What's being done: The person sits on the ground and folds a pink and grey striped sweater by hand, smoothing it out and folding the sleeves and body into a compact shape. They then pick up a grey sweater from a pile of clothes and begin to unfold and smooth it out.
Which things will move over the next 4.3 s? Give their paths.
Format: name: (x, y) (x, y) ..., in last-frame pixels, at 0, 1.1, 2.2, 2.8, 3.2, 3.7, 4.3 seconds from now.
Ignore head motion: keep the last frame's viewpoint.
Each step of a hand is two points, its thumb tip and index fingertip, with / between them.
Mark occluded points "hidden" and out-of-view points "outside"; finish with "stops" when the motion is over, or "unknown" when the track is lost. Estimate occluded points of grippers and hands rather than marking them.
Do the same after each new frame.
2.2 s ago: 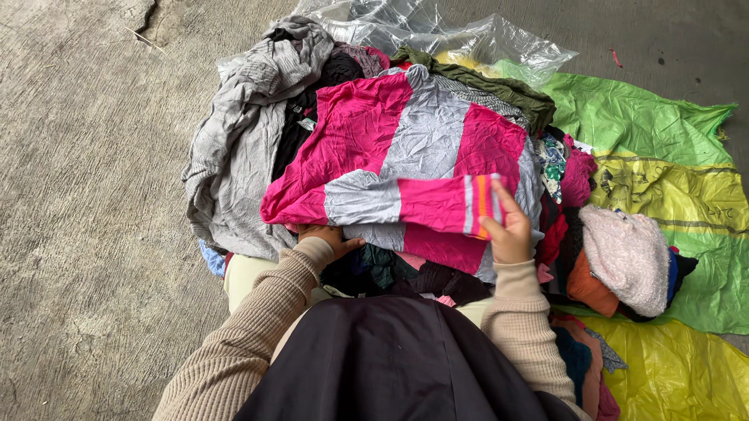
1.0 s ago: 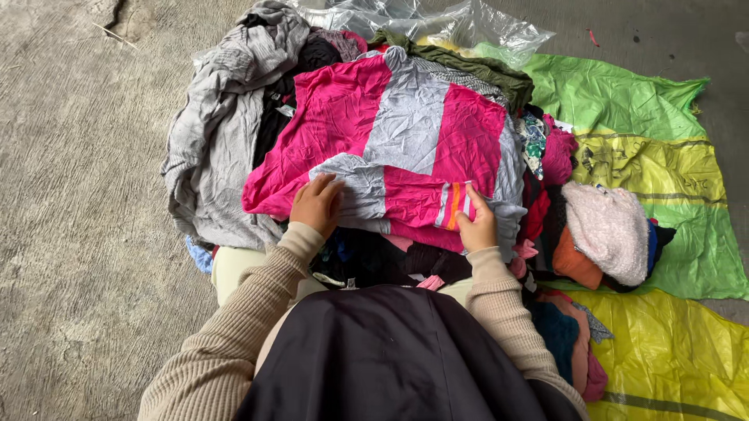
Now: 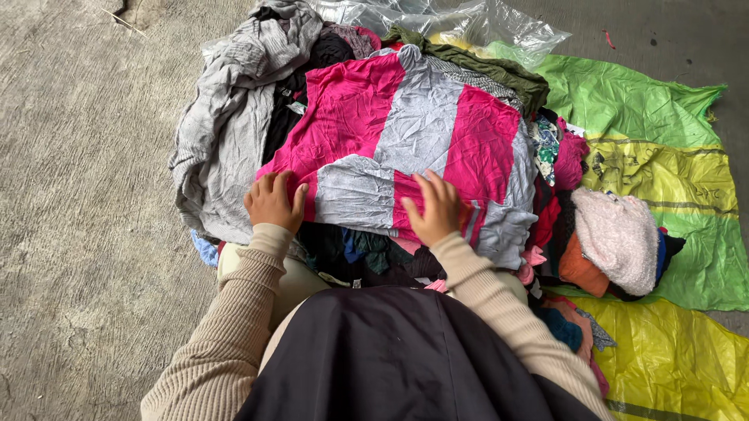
pink and grey striped sweater: (404, 150) (398, 152) (396, 153) (399, 152) (399, 155) (400, 163) (408, 165)
left hand: (308, 188)/(288, 172) (328, 195)/(323, 168) (375, 211)/(374, 170) (409, 231)/(408, 190) (404, 145)/(391, 120) (414, 81)/(434, 56) (357, 60)/(361, 45)
right hand: (403, 198)/(414, 174) (358, 155)/(366, 144) (514, 237)/(526, 243) (513, 224)/(529, 218) (486, 146)/(503, 132) (499, 130)/(504, 119) (533, 142)/(533, 128)

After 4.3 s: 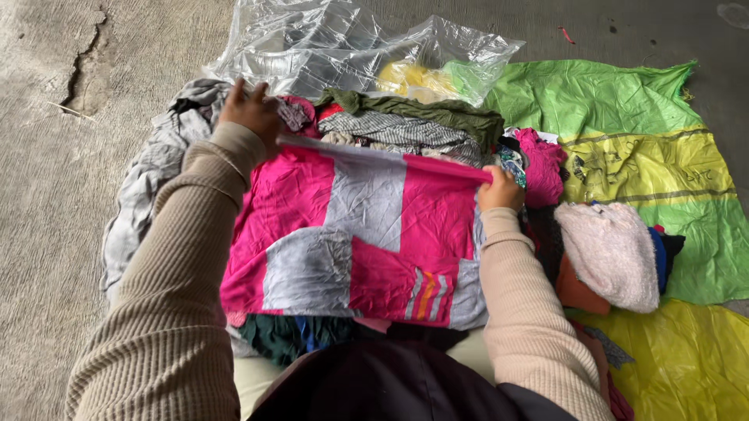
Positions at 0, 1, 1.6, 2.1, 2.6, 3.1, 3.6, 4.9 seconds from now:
pink and grey striped sweater: (357, 234) (355, 261) (371, 250) (364, 253) (359, 250) (356, 248) (347, 259) (342, 263)
left hand: (277, 141)/(278, 126) (266, 259)/(251, 274) (229, 150)/(225, 155) (260, 172)/(249, 189) (246, 172)/(237, 168) (270, 323)/(207, 304) (256, 352)/(246, 338) (303, 329)/(298, 297)
right hand: (489, 181)/(485, 168) (471, 278)/(473, 268) (506, 283)/(505, 277) (500, 245)/(521, 242) (510, 229)/(522, 237) (384, 252)/(387, 243) (255, 373)/(232, 348) (334, 275)/(326, 272)

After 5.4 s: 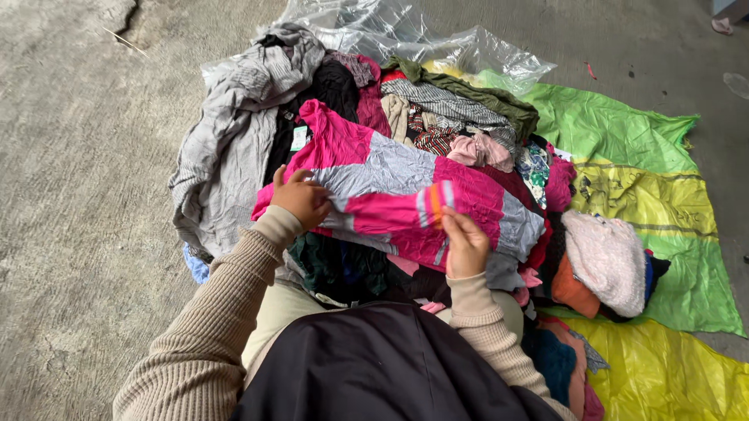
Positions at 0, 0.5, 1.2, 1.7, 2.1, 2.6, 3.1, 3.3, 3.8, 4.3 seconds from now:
pink and grey striped sweater: (400, 196) (403, 197) (402, 201) (401, 204) (389, 205) (390, 204) (384, 208) (386, 207) (395, 202) (397, 199)
left hand: (331, 206)/(328, 198) (362, 182)/(353, 177) (348, 159)/(342, 131) (390, 202)/(371, 165) (392, 192)/(368, 164) (378, 162)/(352, 133) (404, 188)/(388, 146) (431, 266)/(441, 220) (413, 285)/(430, 233) (470, 257)/(465, 220)
right hand: (444, 219)/(447, 206) (467, 240)/(480, 209) (483, 227)/(509, 203) (458, 217)/(489, 198) (531, 245)/(548, 251) (479, 206)/(507, 194) (501, 255)/(519, 264) (505, 249)/(511, 270) (507, 254)/(512, 262) (528, 237)/(532, 237)

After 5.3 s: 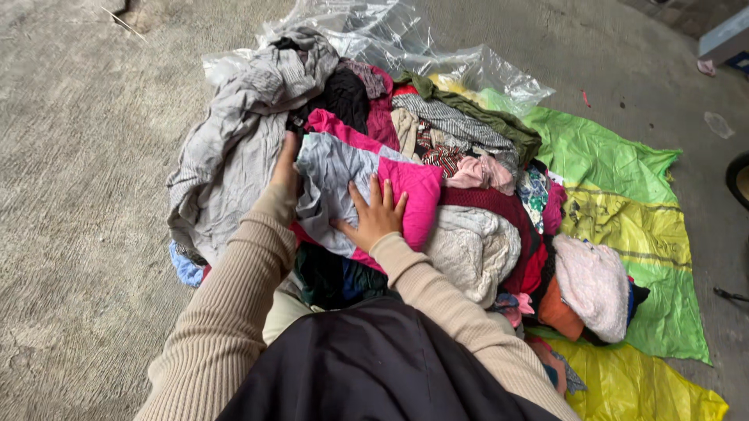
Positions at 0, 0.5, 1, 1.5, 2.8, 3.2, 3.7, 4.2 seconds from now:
left hand: (302, 136)/(330, 156) (320, 163)/(293, 136) (302, 176)/(289, 140) (355, 153)/(324, 125) (368, 191)/(355, 159) (358, 160)/(341, 126) (340, 165)/(319, 129) (346, 222)/(323, 176)
right hand: (335, 223)/(350, 181) (397, 188)/(414, 168) (423, 168)/(440, 162) (384, 199)/(401, 176) (389, 204)/(402, 178) (391, 204)/(402, 178) (399, 184)/(430, 165) (361, 254)/(396, 211)

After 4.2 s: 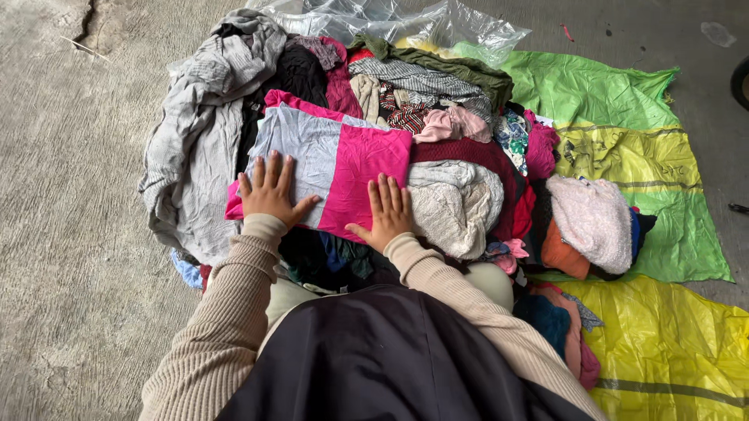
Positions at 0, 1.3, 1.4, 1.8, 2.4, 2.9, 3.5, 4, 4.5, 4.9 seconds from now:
pink and grey striped sweater: (328, 170) (328, 173) (330, 172) (316, 163) (372, 165) (382, 167) (375, 174) stops
left hand: (320, 200)/(290, 158) (158, 265)/(161, 267) (196, 243)/(195, 240) (287, 167)/(309, 181) (271, 165)/(318, 161) (268, 175)/(309, 175) (323, 219)/(294, 194) (280, 196)/(277, 194) (281, 194)/(279, 193) (383, 175)/(380, 147)
right hand: (344, 229)/(370, 181) (374, 208)/(403, 182) (389, 182)/(413, 175) (350, 186)/(355, 175) (442, 195)/(429, 200) (343, 176)/(366, 147) (422, 210)/(425, 198) (414, 244)/(434, 202) (426, 245)/(426, 233) (392, 190)/(397, 170)

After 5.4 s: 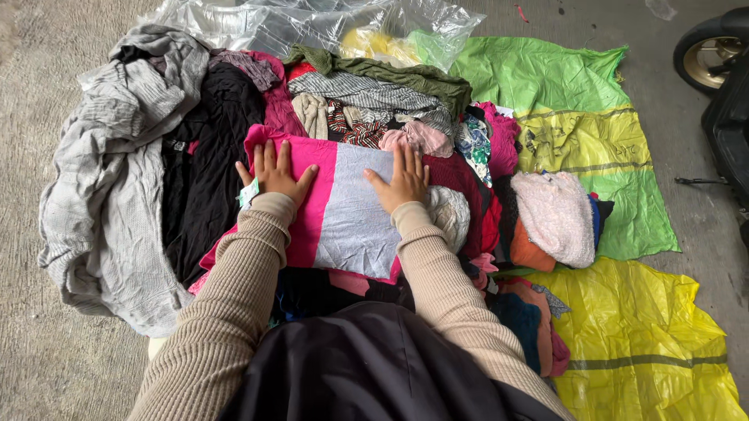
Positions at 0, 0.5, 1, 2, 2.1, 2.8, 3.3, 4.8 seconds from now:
pink and grey striped sweater: (328, 205) (332, 207) (335, 213) (351, 229) (347, 245) (349, 246) (352, 236) (352, 232)
left hand: (317, 166)/(286, 141) (352, 204)/(350, 172) (308, 252)/(278, 209) (218, 255)/(210, 256) (231, 267)/(217, 267) (286, 206)/(276, 193) (330, 156)/(296, 142) (321, 113)/(318, 113)
right hand: (365, 171)/(397, 143) (368, 189)/(384, 155) (378, 241)/(414, 212) (417, 254)/(431, 254) (416, 277)/(425, 272) (412, 285)/(415, 276) (411, 278)/(410, 278) (410, 277)/(406, 273)

